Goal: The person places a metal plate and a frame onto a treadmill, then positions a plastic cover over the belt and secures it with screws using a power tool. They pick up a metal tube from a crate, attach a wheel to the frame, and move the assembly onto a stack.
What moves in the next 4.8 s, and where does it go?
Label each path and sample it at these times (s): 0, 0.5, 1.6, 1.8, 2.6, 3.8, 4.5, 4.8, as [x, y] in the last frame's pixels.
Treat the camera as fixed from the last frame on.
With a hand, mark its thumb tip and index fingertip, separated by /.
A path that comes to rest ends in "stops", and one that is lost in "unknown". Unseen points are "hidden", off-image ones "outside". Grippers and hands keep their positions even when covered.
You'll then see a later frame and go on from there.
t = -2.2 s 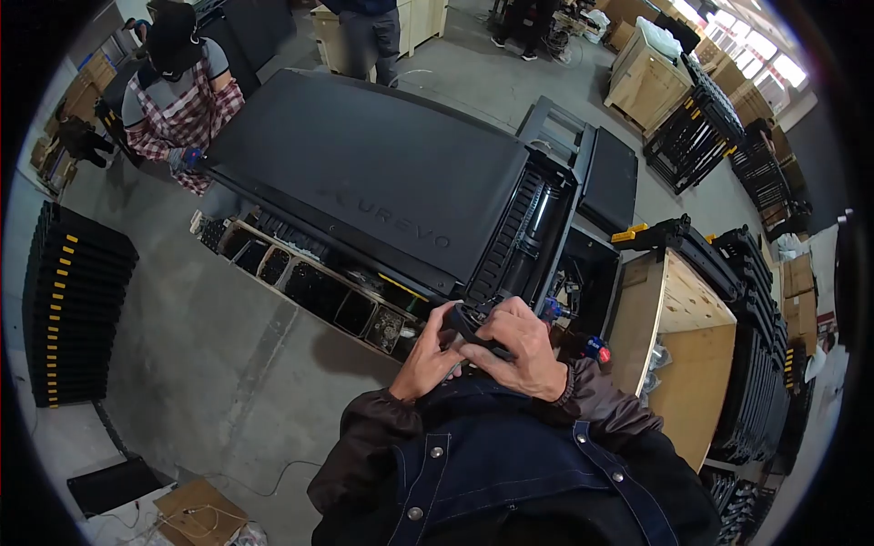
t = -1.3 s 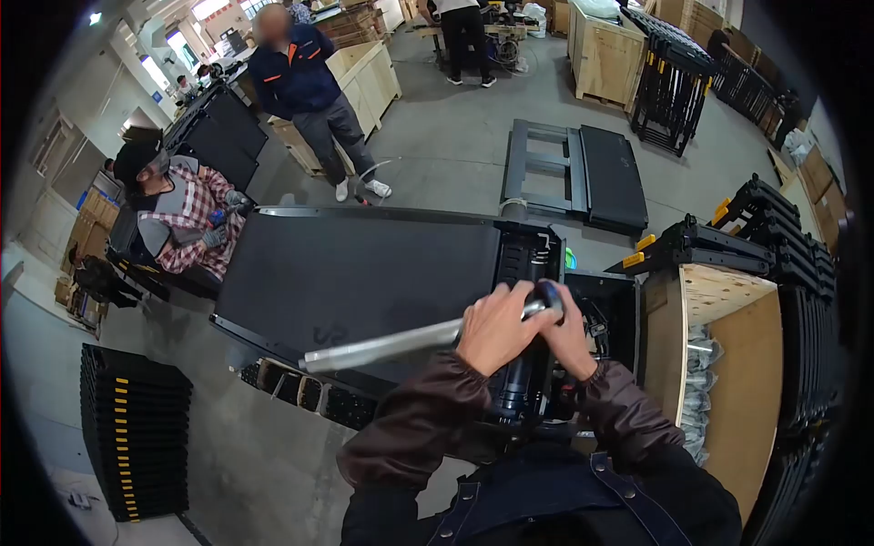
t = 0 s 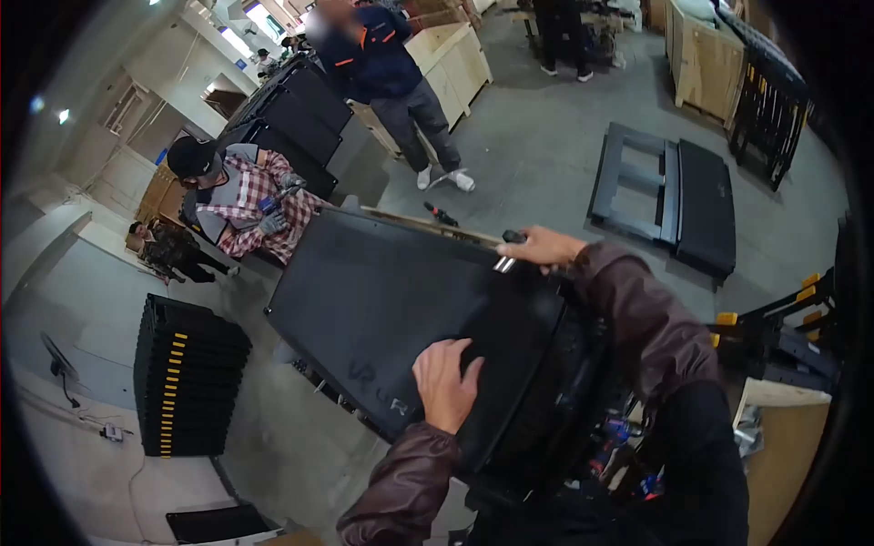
silver metal roller with black pulley: [505, 263] [503, 301] [574, 318] [569, 316] [561, 318] [570, 319] [576, 315] hidden
left hand: [477, 359]/[466, 340] [431, 492]/[430, 488] [444, 508]/[441, 507] [438, 504]/[435, 503] [469, 503]/[462, 502] [482, 494]/[471, 490] stops
right hand: [500, 250]/[523, 256] [492, 282]/[524, 284] [572, 314]/[589, 332] [578, 301]/[589, 314] [575, 301]/[594, 310] [580, 316]/[595, 307] [569, 329]/[592, 310] [567, 331]/[590, 300]

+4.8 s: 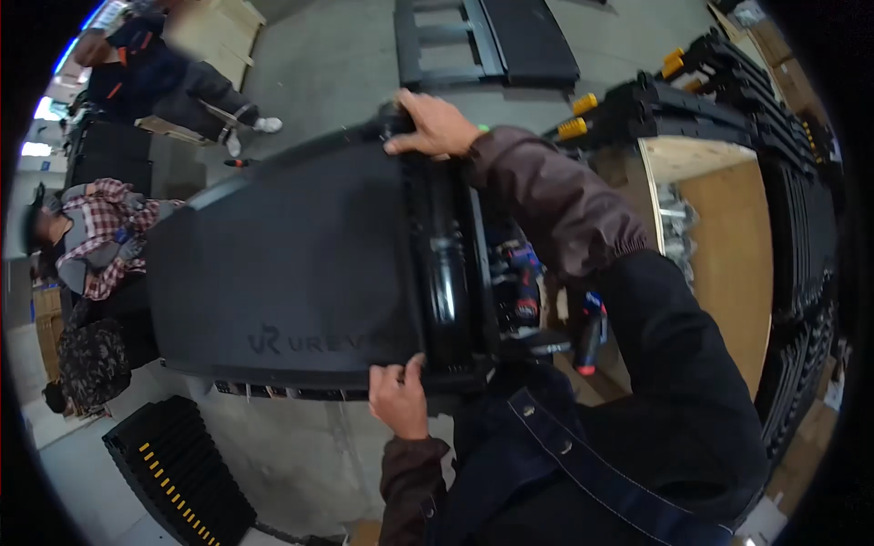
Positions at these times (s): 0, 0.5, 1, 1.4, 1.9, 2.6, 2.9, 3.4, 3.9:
long dark bolt: hidden hidden hidden hidden [515, 410] [419, 420] [396, 424] [392, 419] [376, 421]
left hand: [416, 360]/[407, 376] [423, 364]/[409, 374] [385, 417]/[386, 417] [394, 380]/[393, 382] [397, 378]/[394, 378] [386, 379]/[385, 378] [380, 384]/[379, 378] [381, 387]/[383, 384] [365, 423]/[369, 412]
right hand: [391, 147]/[401, 110] [501, 336]/[499, 328] [489, 320]/[487, 315] [513, 332]/[509, 331] [522, 413]/[517, 406] [420, 425]/[417, 418] [395, 431]/[391, 426] [397, 424]/[393, 419] [379, 424]/[382, 421]

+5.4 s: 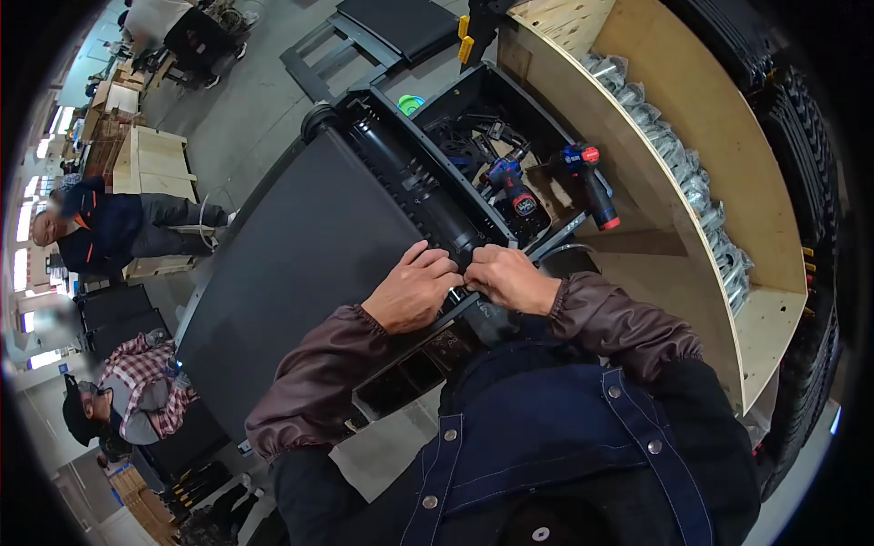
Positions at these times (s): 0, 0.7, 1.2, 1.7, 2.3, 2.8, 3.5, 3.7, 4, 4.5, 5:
blue cordless drill with long bit: [582, 164] [582, 164] [579, 164] [636, 216] [591, 227] [583, 214] [574, 211] [573, 210] [569, 208] [573, 210] [582, 218]
right hand: [476, 284]/[477, 280] [506, 248]/[506, 239] [581, 190]/[595, 177] [626, 251]/[614, 228] [595, 268]/[582, 251] [590, 255]/[576, 240] [583, 252]/[569, 236] [583, 250]/[565, 233] [579, 245]/[565, 229] [582, 252]/[560, 227] [583, 253]/[577, 228]

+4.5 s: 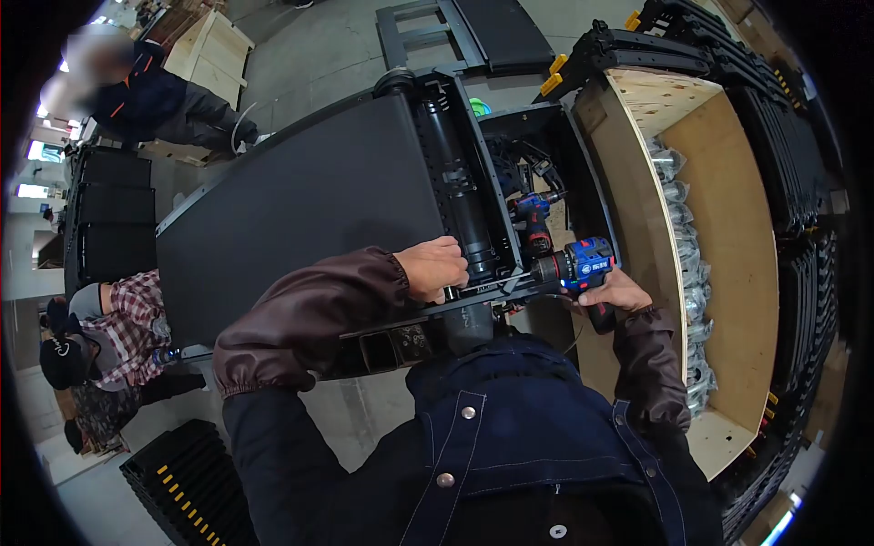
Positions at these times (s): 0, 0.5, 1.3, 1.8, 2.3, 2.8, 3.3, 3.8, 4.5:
blue cordless drill with long bit: [584, 266] [590, 276] [605, 228] [597, 228] stops
blue cordless drill with short bit: [533, 210] [533, 210] [533, 210] [545, 204] [611, 222] [611, 315] [557, 360] [591, 327] [635, 235]
small screw: hidden hidden hidden hidden hidden hidden [423, 350] [479, 299] [559, 188]
left hand: [436, 302]/[455, 289] [439, 296]/[458, 287] [406, 346]/[393, 327] [411, 376]/[408, 371] [393, 350]/[386, 346] [387, 353]/[382, 352] [406, 359]/[413, 345] [468, 299]/[484, 296] [552, 180]/[557, 187]
right hand: [577, 306]/[567, 275] [578, 306]/[581, 283] [597, 248]/[607, 244] [531, 230]/[539, 211] [647, 285]/[619, 255] [586, 337]/[593, 309] [535, 388]/[529, 345] [569, 358]/[566, 332] [627, 253]/[624, 214]

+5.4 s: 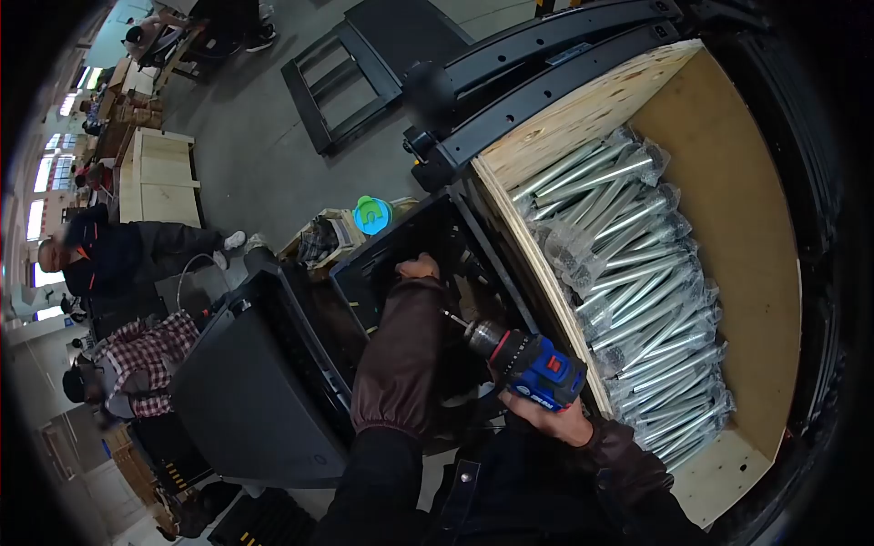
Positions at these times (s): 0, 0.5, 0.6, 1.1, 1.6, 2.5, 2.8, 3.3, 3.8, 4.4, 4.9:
blue cordless drill with short bit: [542, 371] [529, 417] [523, 430] [500, 509] [406, 485] [272, 387] [221, 360] [183, 398] [244, 473] [353, 415] [339, 423]
small screw: [445, 313] [436, 318] [427, 329] [425, 395] [339, 391] hidden hidden hidden hidden hidden hidden
small black plastic clip: hidden [321, 369] [307, 388] [283, 331] [295, 338] [290, 348] [275, 358] [241, 391] [222, 410] hidden hidden
left hand: [424, 260]/[408, 268] [333, 392]/[312, 354] [320, 401]/[320, 380] [291, 348]/[281, 327] [320, 350]/[286, 331] [306, 357]/[276, 341] [288, 364]/[259, 349] [253, 397]/[228, 383] [232, 415]/[211, 401] [244, 487]/[229, 477] [247, 496]/[229, 485]
right hand: [506, 399]/[506, 383] [510, 419]/[506, 387] [505, 427]/[505, 390] [493, 484]/[497, 451] [423, 469]/[418, 431] [320, 398]/[307, 376] [256, 374]/[242, 341] [205, 408]/[201, 390] [278, 472]/[281, 466] [361, 425]/[381, 402] [328, 506]/[331, 496]

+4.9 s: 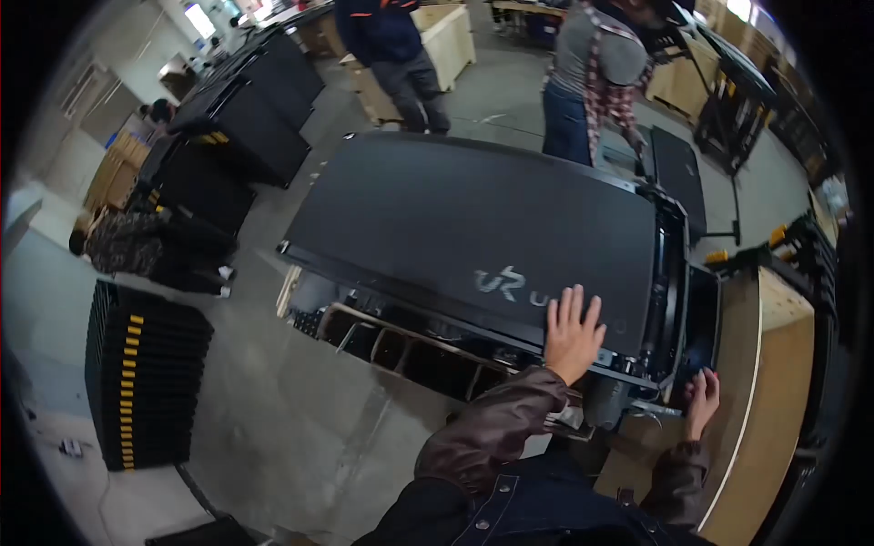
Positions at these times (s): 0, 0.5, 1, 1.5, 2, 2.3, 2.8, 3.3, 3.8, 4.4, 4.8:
black UREVO treadmill deck: [492, 239] [492, 239] [550, 266] [539, 237] [344, 203] [246, 237] [204, 301] [219, 268] [177, 264] [167, 268] [161, 295]
left hand: [603, 327]/[595, 296] [575, 332]/[579, 303] [541, 163]/[526, 158] [542, 106]/[523, 117] [318, 235]/[311, 174] [115, 343]/[142, 305] [101, 300]/[125, 297] [175, 276]/[182, 277] [160, 294]/[163, 292] [154, 311]/[156, 309] [151, 319]/[149, 317]
right hand: [699, 378]/[699, 373] [592, 362]/[577, 341] [595, 363]/[580, 332] [582, 365]/[565, 340] [460, 263]/[439, 279] [330, 287]/[328, 300] [206, 289]/[213, 299] [154, 213]/[161, 220] [123, 217]/[130, 220] [134, 259]/[141, 262] [130, 277]/[137, 281]

